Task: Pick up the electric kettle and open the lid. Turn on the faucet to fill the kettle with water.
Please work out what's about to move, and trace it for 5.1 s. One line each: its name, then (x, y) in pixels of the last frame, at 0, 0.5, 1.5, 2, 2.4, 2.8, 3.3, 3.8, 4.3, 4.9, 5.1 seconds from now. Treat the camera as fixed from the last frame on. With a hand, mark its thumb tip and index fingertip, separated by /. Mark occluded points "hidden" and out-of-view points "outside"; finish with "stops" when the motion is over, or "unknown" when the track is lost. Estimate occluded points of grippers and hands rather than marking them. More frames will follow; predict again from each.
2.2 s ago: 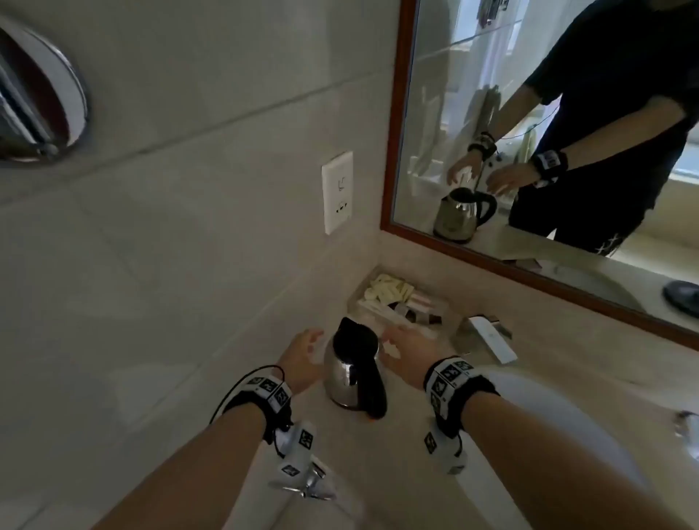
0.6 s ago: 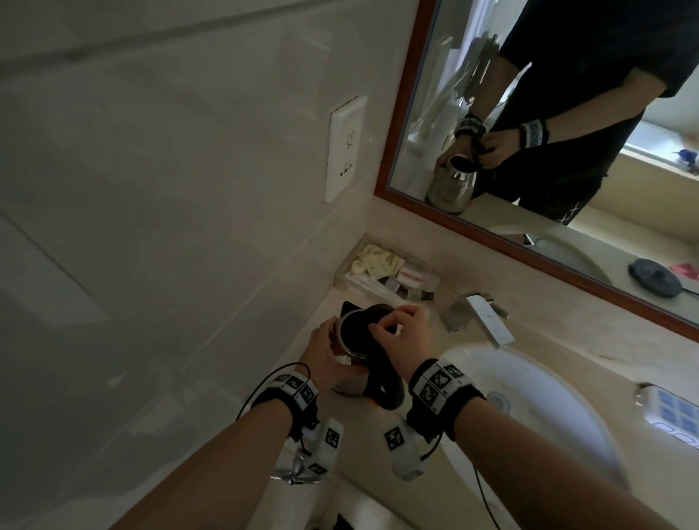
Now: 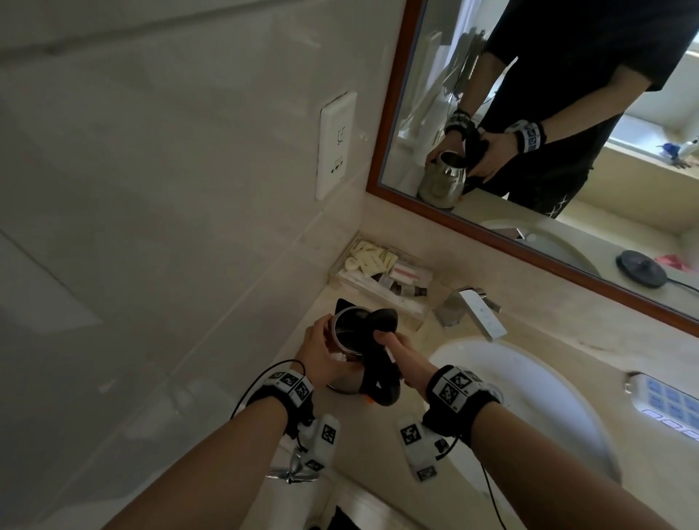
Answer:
steel electric kettle with black lid and handle: (357, 354) (368, 360) (529, 410) (495, 382) (492, 368) stops
left hand: (363, 365)/(334, 320) (366, 373)/(355, 333) (489, 329)/(483, 328) (489, 302)/(490, 301) (501, 307)/(498, 309) (498, 301)/(494, 302) (497, 298)/(498, 301) stops
right hand: (372, 329)/(388, 333) (391, 346)/(387, 346) (551, 401)/(542, 393) (512, 380)/(516, 372) (510, 363)/(508, 362) (505, 363)/(504, 357) (508, 364)/(503, 361) (511, 367)/(504, 362) (510, 368)/(509, 364) (509, 363)/(505, 362) (508, 363)/(505, 362)

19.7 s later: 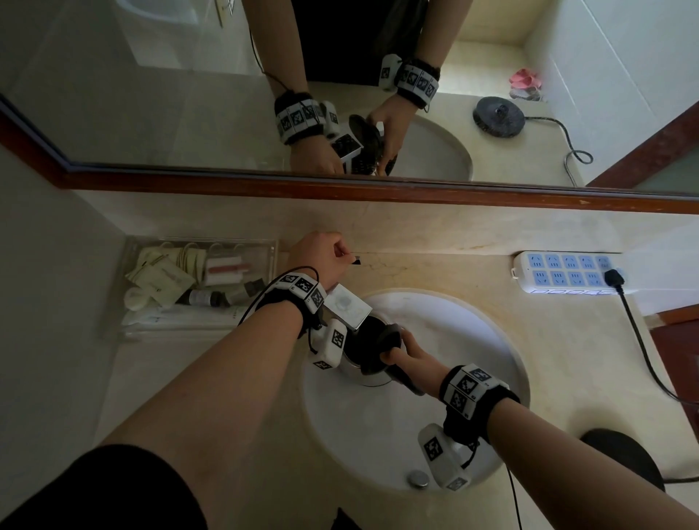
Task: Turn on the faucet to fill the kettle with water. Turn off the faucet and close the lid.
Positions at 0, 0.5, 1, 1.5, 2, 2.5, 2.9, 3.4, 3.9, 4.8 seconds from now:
steel electric kettle with black lid and handle: (372, 351) (372, 350) (371, 351) (371, 351) (371, 351) (372, 351) (372, 351) (380, 355) (404, 362) (397, 356)
chrome faucet lever: (354, 259) (353, 259) (353, 259) (354, 259) (355, 260) (354, 260) (351, 270) (347, 268) stops
left hand: (352, 258)/(348, 261) (352, 257)/(349, 260) (352, 256)/(348, 260) (350, 256)/(347, 259) (348, 251)/(350, 256) (353, 238)/(346, 264) (358, 236)/(353, 272) (357, 256)/(355, 269) (421, 361)/(415, 340) (388, 332)/(371, 325)
right hand: (380, 355)/(388, 323) (377, 355)/(387, 324) (380, 353)/(388, 324) (380, 354)/(388, 324) (381, 353)/(389, 324) (381, 354)/(387, 323) (382, 351)/(388, 322) (398, 353)/(402, 331) (414, 351)/(414, 336) (412, 370)/(423, 336)

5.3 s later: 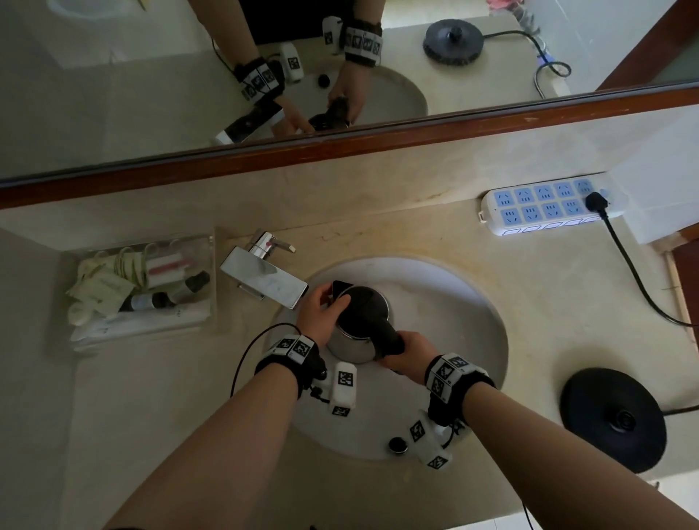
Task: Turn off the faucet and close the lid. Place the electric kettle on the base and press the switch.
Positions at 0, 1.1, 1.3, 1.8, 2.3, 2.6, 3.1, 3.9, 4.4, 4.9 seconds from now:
steel electric kettle with black lid and handle: (359, 325) (454, 341) (530, 370) outside outside outside outside outside outside outside
left hand: (347, 296)/(336, 286) (436, 297)/(444, 278) (509, 316)/(529, 305) outside outside outside outside outside/(683, 388) outside/(662, 391) outside/(664, 392)
right hand: (378, 361)/(383, 357) (485, 392)/(491, 386) (565, 431)/(565, 416) outside outside outside outside outside outside/(689, 472) outside/(690, 482)

